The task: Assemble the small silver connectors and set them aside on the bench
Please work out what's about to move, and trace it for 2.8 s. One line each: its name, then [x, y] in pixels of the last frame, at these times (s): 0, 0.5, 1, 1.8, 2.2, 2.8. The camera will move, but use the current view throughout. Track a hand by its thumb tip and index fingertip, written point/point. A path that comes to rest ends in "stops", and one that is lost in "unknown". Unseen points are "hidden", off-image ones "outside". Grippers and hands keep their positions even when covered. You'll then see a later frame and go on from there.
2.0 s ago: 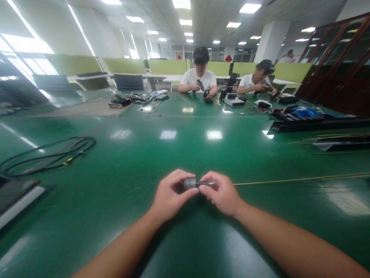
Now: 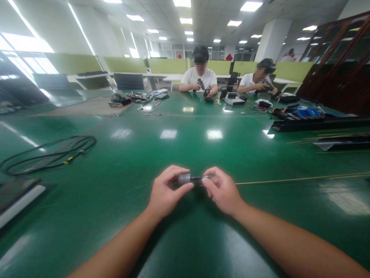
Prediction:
silver cylindrical connector with black stem: [189, 178] [188, 178] [188, 178] [179, 166] [168, 161] [175, 172]
left hand: [193, 184]/[190, 174] [192, 184]/[189, 174] [192, 183]/[189, 173] [184, 170]/[179, 163] [178, 166]/[172, 161] [189, 178]/[182, 170]
right hand: [202, 179]/[204, 180] [203, 179]/[204, 179] [203, 178]/[205, 178] [208, 173]/[208, 177] [205, 176]/[205, 179] [202, 186]/[203, 186]

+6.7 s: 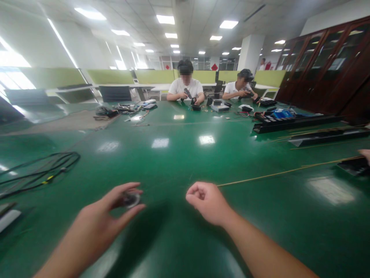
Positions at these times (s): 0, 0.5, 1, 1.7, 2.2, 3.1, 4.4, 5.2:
silver cylindrical connector with black stem: hidden [180, 195] [185, 202] [185, 201] [183, 195] [184, 197] [188, 201] [188, 202]
right hand: [188, 198]/[187, 200] [189, 202]/[186, 196] [193, 206]/[188, 196] [199, 210]/[192, 189] [195, 210]/[189, 194] [194, 208]/[190, 202] stops

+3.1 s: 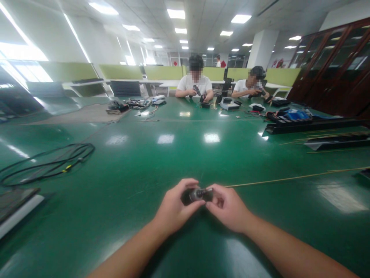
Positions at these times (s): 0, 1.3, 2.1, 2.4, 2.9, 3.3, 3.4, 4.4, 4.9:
left hand: [201, 201]/[198, 185] [205, 207]/[203, 194] [206, 208]/[202, 194] [205, 208]/[202, 194] [205, 206]/[202, 194] [205, 206]/[201, 193] [205, 206]/[201, 193] [203, 205]/[200, 192] [201, 201]/[199, 190]
right hand: [208, 205]/[203, 199] [208, 203]/[204, 198] [207, 203]/[205, 199] [208, 202]/[206, 199] [208, 202]/[206, 199] [208, 202]/[206, 199] [208, 202]/[206, 199] [207, 199]/[207, 198] [209, 196]/[208, 195]

